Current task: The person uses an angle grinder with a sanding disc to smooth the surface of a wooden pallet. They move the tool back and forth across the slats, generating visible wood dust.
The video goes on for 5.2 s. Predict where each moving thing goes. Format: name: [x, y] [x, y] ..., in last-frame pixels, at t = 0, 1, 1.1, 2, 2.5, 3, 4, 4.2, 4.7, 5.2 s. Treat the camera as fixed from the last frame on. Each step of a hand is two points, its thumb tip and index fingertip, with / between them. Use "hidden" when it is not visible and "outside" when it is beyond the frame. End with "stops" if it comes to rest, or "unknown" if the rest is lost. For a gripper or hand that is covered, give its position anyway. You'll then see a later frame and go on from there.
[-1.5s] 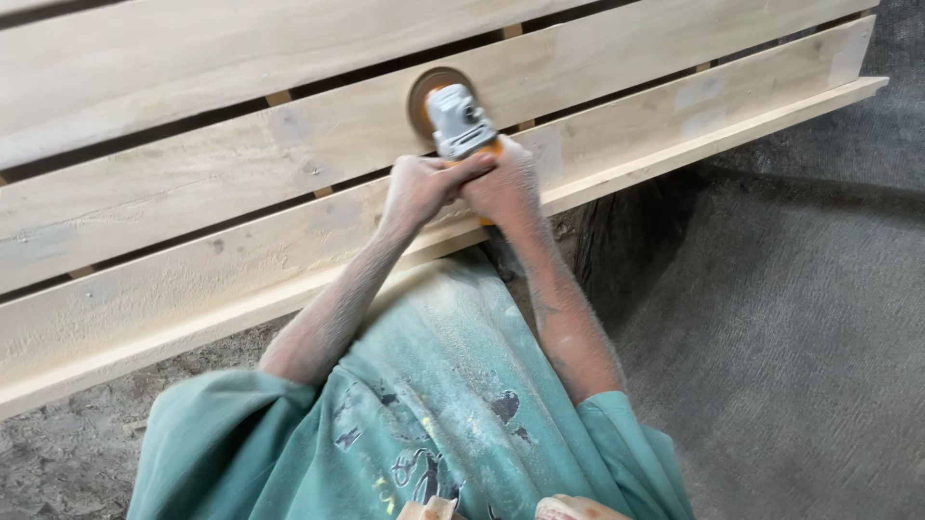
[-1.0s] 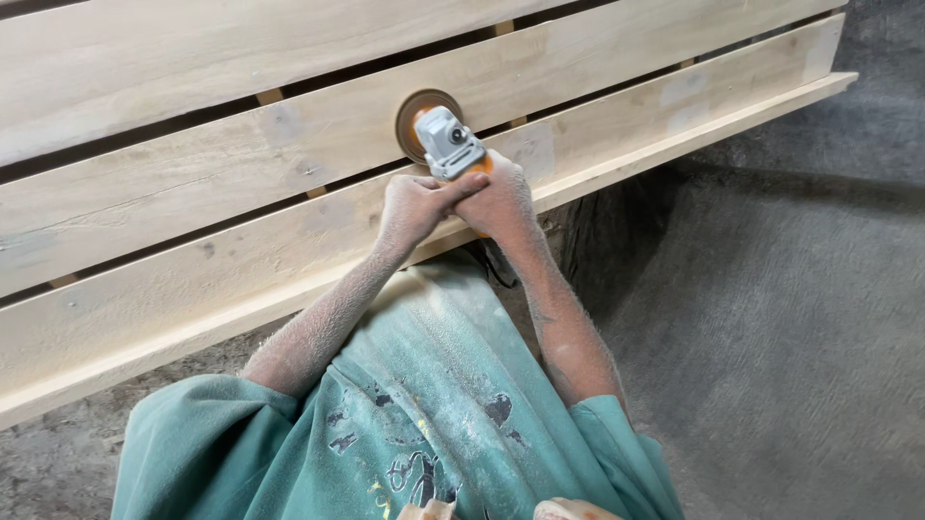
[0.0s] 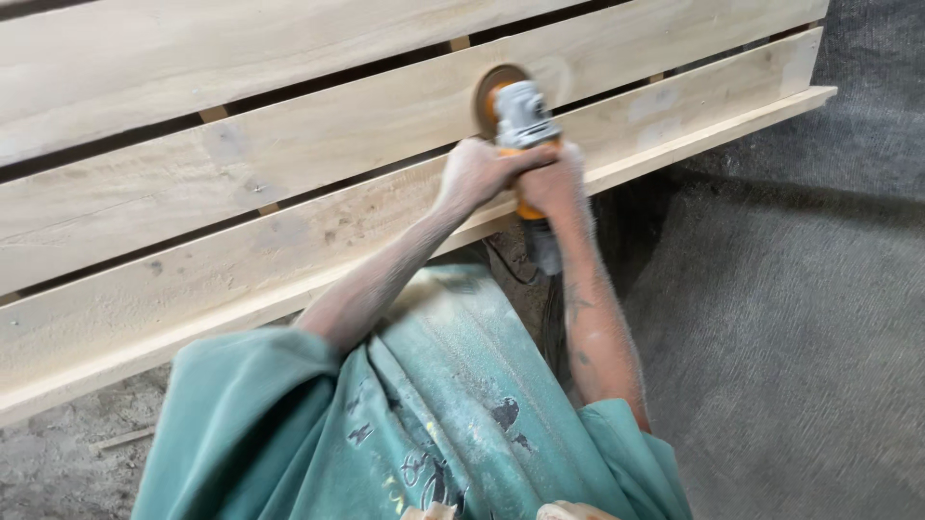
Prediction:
orange and silver angle grinder: [528, 136] [573, 130] [588, 124] [460, 165] [383, 185] [411, 156] [486, 156] [500, 151] [483, 158] [483, 159]
left hand: [546, 157]/[509, 178] [593, 155]/[551, 178] [607, 146]/[561, 169] [478, 191]/[461, 204] [401, 206]/[396, 227] [429, 174]/[418, 202] [503, 179]/[470, 207] [517, 177]/[485, 202] [501, 185]/[474, 205] [499, 182]/[469, 201]
right hand: [511, 163]/[523, 150] [563, 168]/[568, 150] [577, 157]/[581, 139] [457, 201]/[462, 176] [375, 219]/[384, 189] [398, 187]/[410, 162] [482, 187]/[479, 164] [496, 181]/[499, 166] [472, 194]/[478, 173] [477, 193]/[475, 174]

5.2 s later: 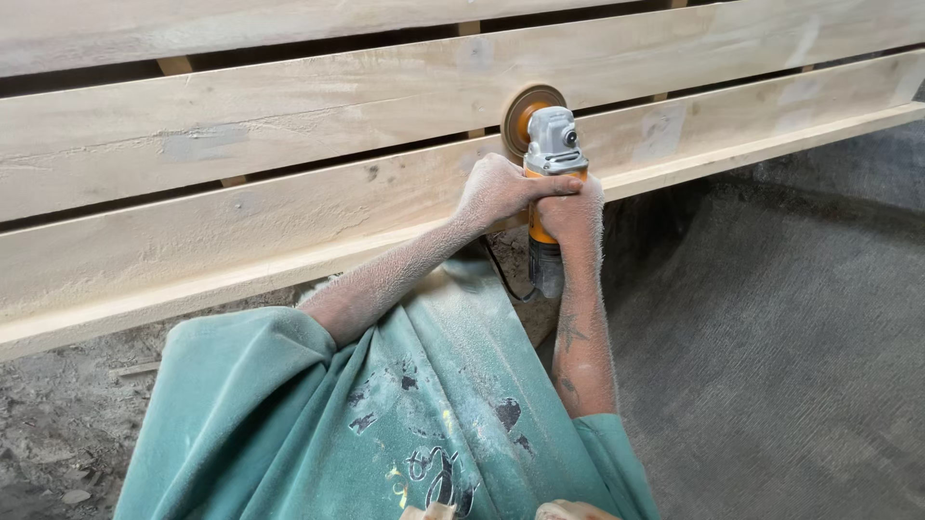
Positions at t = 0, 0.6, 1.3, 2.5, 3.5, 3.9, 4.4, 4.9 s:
orange and silver angle grinder: [556, 163] [557, 129] [500, 103] [572, 94] [464, 97] [619, 130] [788, 111] [711, 140]
left hand: [569, 189]/[527, 201] [570, 159]/[527, 175] [517, 135]/[487, 154] [589, 126]/[549, 142] [472, 126]/[456, 146] [631, 166]/[585, 176] [687, 204]/[661, 202] [717, 183]/[676, 187]
right hand: [540, 195]/[542, 177] [535, 170]/[546, 151] [486, 150]/[502, 127] [554, 137]/[567, 114] [441, 149]/[482, 120] [592, 167]/[602, 147] [747, 125]/[749, 119] [672, 164]/[688, 157]

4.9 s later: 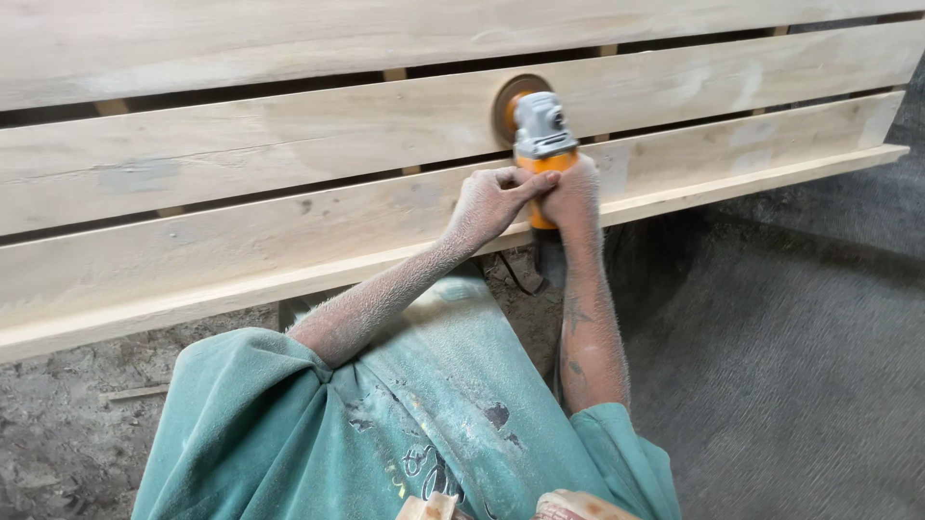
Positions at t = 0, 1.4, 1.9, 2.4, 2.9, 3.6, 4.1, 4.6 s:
orange and silver angle grinder: [546, 146] [503, 157] [434, 169] [438, 151] [453, 162] [435, 162] [437, 156] [459, 149]
left hand: [547, 183]/[531, 193] [505, 182]/[491, 211] [439, 189]/[434, 210] [448, 183]/[440, 213] [464, 185]/[451, 215] [446, 186]/[434, 214] [446, 176]/[435, 206] [466, 173]/[451, 200]
right hand: [518, 172]/[538, 165] [484, 185]/[498, 178] [418, 197]/[428, 179] [434, 192]/[436, 179] [440, 191]/[449, 174] [427, 189]/[440, 174] [428, 182]/[438, 164] [457, 181]/[460, 171]

